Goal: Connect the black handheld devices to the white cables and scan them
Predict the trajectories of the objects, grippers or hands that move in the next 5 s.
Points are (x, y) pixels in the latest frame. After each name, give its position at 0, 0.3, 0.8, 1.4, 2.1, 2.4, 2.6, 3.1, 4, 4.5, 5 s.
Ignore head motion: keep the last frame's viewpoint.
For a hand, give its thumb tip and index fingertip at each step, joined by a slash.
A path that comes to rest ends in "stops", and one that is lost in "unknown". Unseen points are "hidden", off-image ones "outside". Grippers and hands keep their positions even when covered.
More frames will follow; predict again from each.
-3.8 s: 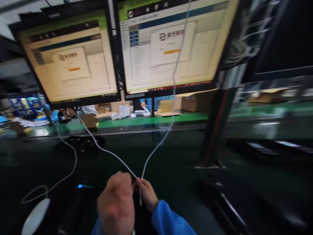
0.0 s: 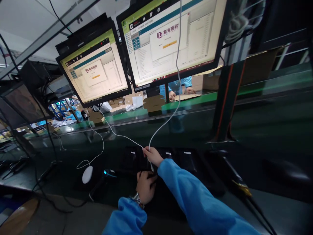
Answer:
white cable: (120, 136) (122, 134) (115, 137) (115, 139) (119, 133) (119, 136) (123, 131) (121, 134) (128, 131) stops
white cable: (179, 82) (178, 82) (161, 88) (159, 86) (170, 82) (161, 93) (170, 88) (169, 89) (176, 86) (174, 86) (172, 88)
black handheld device: (131, 160) (131, 160) (131, 160) (131, 160) (131, 160) (131, 160) (131, 160) (130, 168) (130, 157) (131, 155) (134, 153)
black barcode scanner with blue light: (103, 181) (108, 176) (113, 169) (121, 160) (115, 153) (109, 163) (107, 166) stops
left hand: (153, 184)/(158, 177) (108, 176)/(99, 170) unknown
right hand: (143, 148)/(145, 155) (141, 145)/(144, 151) (137, 153)/(139, 157) (137, 158)/(138, 164) (141, 151)/(142, 156) (142, 149)/(142, 154) (143, 150)/(144, 151) (140, 154)/(142, 155) (140, 153)/(140, 154) (140, 153)/(141, 154) (140, 153)/(142, 156)

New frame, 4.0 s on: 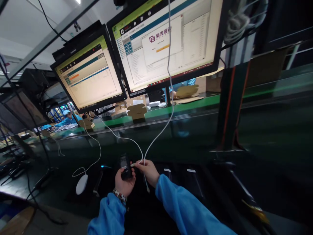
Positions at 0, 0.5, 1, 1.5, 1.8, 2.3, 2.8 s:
white cable: (123, 138) (123, 137) (125, 137) (115, 141) (119, 140) stops
white cable: (172, 91) (170, 92) (168, 94) (166, 96) (171, 98) (182, 103) (183, 78)
black handheld device: (125, 167) (126, 165) (129, 164) (121, 162) (126, 161) (122, 171) (122, 171)
black barcode scanner with yellow trim: (234, 180) (234, 180) (234, 180) (234, 180) (234, 180) (234, 180) (227, 173)
left hand: (125, 168)/(130, 163) (121, 164)/(130, 165) (124, 163)/(133, 164) (119, 158)/(123, 165) (126, 166)/(126, 163) (137, 190)/(135, 185) (168, 195)/(169, 188)
right hand: (134, 164)/(135, 164) (134, 164)/(136, 165) (135, 164)/(138, 166) (140, 157)/(140, 161) (142, 153)/(139, 159) (148, 168)/(142, 173) (224, 169)/(233, 173)

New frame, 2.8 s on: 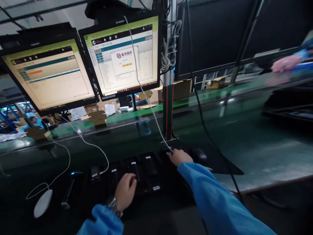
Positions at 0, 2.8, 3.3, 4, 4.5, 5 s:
white cable: (142, 90) hidden hidden (140, 95) (142, 119) (156, 118)

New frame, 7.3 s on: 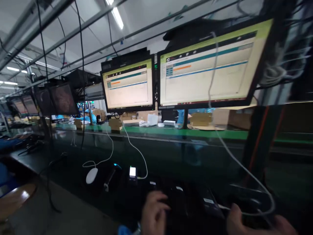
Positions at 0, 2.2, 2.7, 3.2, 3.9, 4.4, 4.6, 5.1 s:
white cable: (136, 148) (136, 148) (135, 146) (138, 144) (142, 142) (146, 146) stops
black barcode scanner with blue light: (112, 175) (112, 175) (112, 175) (115, 170) (131, 168) (145, 176) (144, 172) (142, 173)
right hand: (228, 196)/(267, 202) (151, 175)/(148, 172) (142, 178)/(138, 176) unknown

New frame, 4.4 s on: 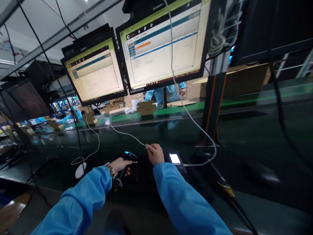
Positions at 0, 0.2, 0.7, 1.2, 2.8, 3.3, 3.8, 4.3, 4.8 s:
black handheld device: (134, 171) (134, 171) (134, 171) (134, 171) (134, 171) (132, 167) (130, 163) (128, 160) (130, 158)
black barcode scanner with blue light: (127, 160) (125, 158) (123, 159) (126, 158) (101, 160) (101, 165) stops
left hand: (132, 161)/(130, 164) (130, 160)/(128, 163) (127, 161)/(126, 164) (129, 161)/(128, 164) (103, 158)/(101, 160) unknown
right hand: (148, 146)/(145, 144) (147, 146)/(144, 145) (147, 148)/(144, 146) (147, 147)/(145, 145) (148, 147)/(145, 145) (146, 148)/(144, 146) (141, 151)/(138, 150) (136, 154)/(132, 155) (137, 156)/(135, 157)

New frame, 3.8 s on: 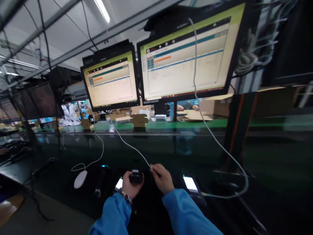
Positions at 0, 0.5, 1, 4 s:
white cable: (130, 146) (135, 144) (137, 144) (131, 142)
black handheld device: (137, 180) (135, 175) (137, 173) (141, 174)
black barcode scanner with yellow trim: (235, 195) (235, 195) (235, 195) (227, 186)
right hand: (152, 169)/(148, 167) (145, 172)/(141, 171) (147, 174)/(144, 175) (229, 195)/(229, 194)

